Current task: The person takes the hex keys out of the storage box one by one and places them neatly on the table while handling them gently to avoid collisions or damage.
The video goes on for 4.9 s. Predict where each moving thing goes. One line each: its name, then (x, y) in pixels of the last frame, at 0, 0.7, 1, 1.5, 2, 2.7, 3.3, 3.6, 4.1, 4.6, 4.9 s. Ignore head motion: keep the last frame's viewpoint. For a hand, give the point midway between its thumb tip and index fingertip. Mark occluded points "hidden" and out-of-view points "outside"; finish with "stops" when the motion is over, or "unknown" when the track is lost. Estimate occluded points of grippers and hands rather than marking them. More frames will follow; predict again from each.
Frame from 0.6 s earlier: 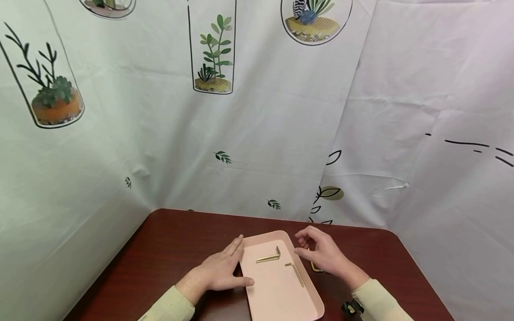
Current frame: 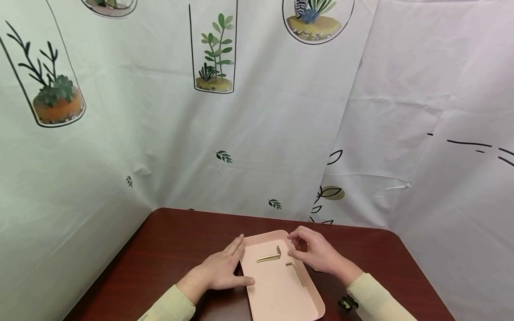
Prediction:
right hand: (285, 251) (279, 251) (277, 250) (273, 251) (268, 257) (262, 259) (259, 259) (260, 263) stops

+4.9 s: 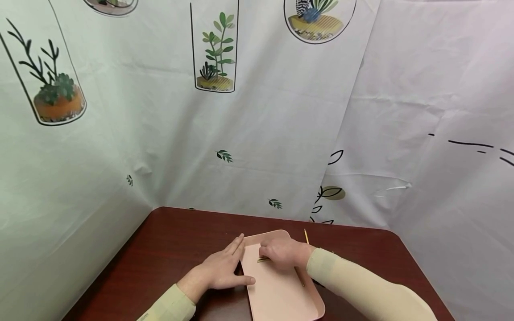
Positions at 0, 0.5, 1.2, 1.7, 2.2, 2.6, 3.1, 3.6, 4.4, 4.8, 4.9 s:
small brass-colored hex key: (264, 258) (265, 258) (267, 257) (269, 256) (271, 254) (273, 252) (276, 249) (281, 246) (288, 243) (291, 241) (292, 240)
right hand: (263, 262) (263, 263) (264, 262) (263, 261) (265, 258) (267, 255) (269, 252) (274, 249) (281, 244) (287, 241) (287, 241)

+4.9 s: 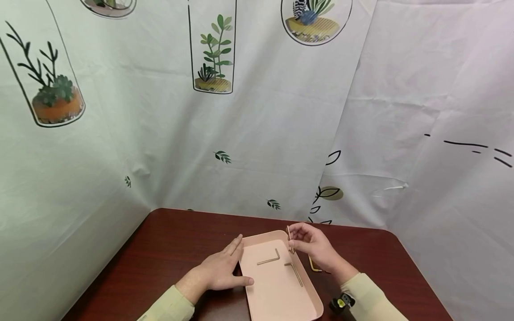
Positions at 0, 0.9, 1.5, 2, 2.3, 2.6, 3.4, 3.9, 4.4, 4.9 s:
small brass-colored hex key: (290, 240) (301, 235) (308, 233) (313, 233) (315, 233) (318, 235) (323, 239) (326, 243) (330, 245) (335, 249)
right hand: (286, 241) (297, 236) (304, 233) (309, 233) (311, 234) (313, 235) (318, 239) (322, 243) (326, 245) (332, 248)

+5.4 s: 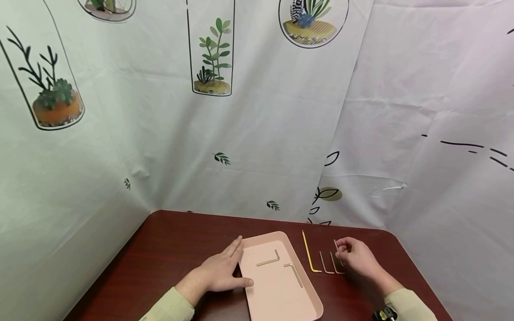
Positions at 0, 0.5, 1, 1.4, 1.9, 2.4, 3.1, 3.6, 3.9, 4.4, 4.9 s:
small brass-colored hex key: (338, 252) (340, 256) (343, 259) (344, 261) stops
right hand: (336, 253) (339, 258) (342, 262) (342, 264) (347, 265) stops

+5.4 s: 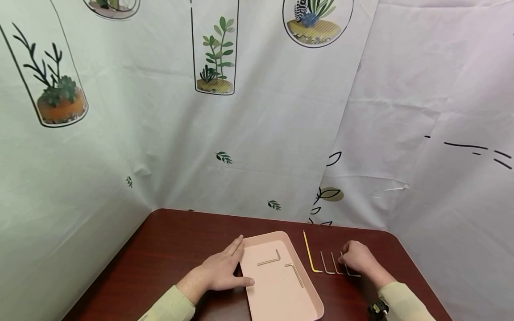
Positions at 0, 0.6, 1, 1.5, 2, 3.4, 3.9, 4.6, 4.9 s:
right hand: (344, 263) (330, 243) (323, 236) (319, 230) (314, 226) (296, 226) (287, 232) (277, 245) (274, 249)

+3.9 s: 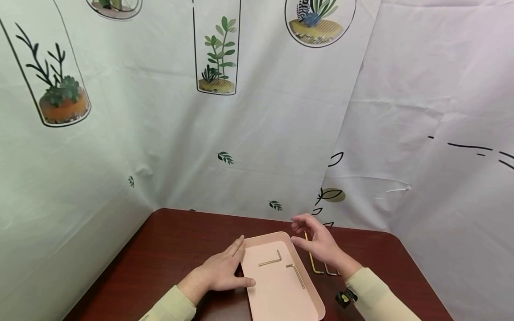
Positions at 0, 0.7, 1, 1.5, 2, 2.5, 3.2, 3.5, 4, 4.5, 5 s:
right hand: (289, 233) (278, 245) (276, 250) (269, 255) (268, 260) (266, 262) (264, 265) (262, 266) (264, 266) stops

